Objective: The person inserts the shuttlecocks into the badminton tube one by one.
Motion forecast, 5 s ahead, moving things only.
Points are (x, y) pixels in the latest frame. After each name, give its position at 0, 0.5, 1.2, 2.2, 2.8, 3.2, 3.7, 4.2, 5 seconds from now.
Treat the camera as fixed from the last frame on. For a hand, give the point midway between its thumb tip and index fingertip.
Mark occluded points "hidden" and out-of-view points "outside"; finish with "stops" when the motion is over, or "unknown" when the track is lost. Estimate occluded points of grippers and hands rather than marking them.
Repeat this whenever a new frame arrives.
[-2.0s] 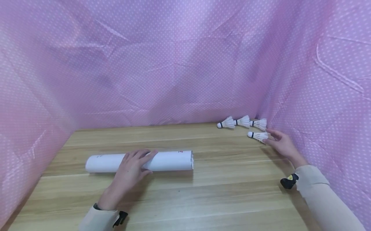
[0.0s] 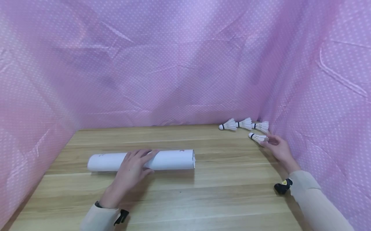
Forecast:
white feather shuttlecock: (258, 138) (252, 143) (230, 149) (202, 157) (196, 158) stops
right hand: (265, 139) (261, 142) (239, 148) (210, 157) (199, 158) (196, 159) stops

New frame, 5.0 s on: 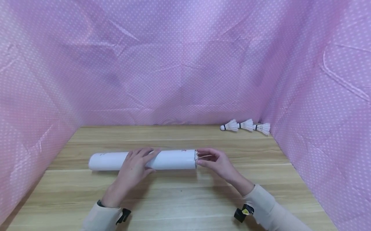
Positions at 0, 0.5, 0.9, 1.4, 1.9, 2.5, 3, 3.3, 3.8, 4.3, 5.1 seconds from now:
white feather shuttlecock: (230, 126) (230, 126) (230, 126) (230, 126) (230, 126) (230, 126) (230, 126) (230, 126) (230, 126) (226, 127) (219, 131)
right hand: (196, 157) (196, 158) (196, 158) (196, 158) (196, 158) (204, 153) (231, 130) (234, 125) (233, 125) (231, 128) (223, 132)

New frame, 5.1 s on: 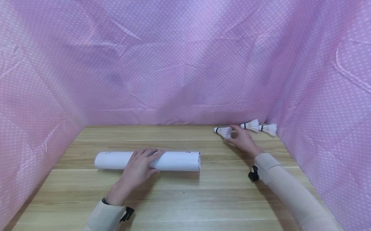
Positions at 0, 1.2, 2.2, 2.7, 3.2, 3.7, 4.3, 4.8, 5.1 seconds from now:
white feather shuttlecock: (223, 132) (212, 141) (215, 151) (214, 157) (209, 159) (205, 159) (202, 162) stops
right hand: (227, 133) (218, 138) (226, 149) (225, 155) (219, 157) (214, 157) (208, 159) (201, 160) (201, 159)

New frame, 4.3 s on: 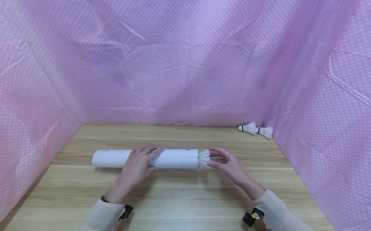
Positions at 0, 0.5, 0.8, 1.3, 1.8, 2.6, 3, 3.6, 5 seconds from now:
right hand: (207, 157) (202, 158) (201, 158) (202, 158) (200, 158) (199, 158) (199, 159) (211, 154) (253, 128)

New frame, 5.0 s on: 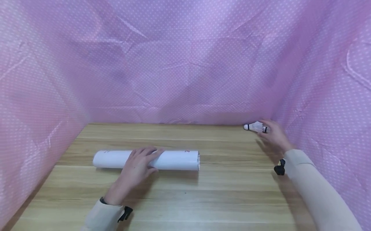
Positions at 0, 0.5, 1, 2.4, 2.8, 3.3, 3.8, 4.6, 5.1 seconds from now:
white feather shuttlecock: (254, 127) (254, 127) (250, 127) (238, 128) (236, 127) (234, 129) (232, 134) (224, 149) (220, 159)
right hand: (260, 128) (258, 129) (254, 128) (243, 128) (240, 127) (239, 128) (239, 133) (234, 148) (232, 158)

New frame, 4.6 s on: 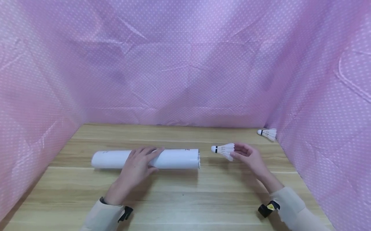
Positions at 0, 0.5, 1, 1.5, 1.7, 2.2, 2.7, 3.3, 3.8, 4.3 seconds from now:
white feather shuttlecock: (224, 151) (220, 159) (215, 161) (210, 161) (209, 161) (206, 161) (205, 162) (203, 163) stops
right hand: (232, 150) (230, 159) (223, 161) (215, 161) (212, 161) (208, 161) (204, 162) stops

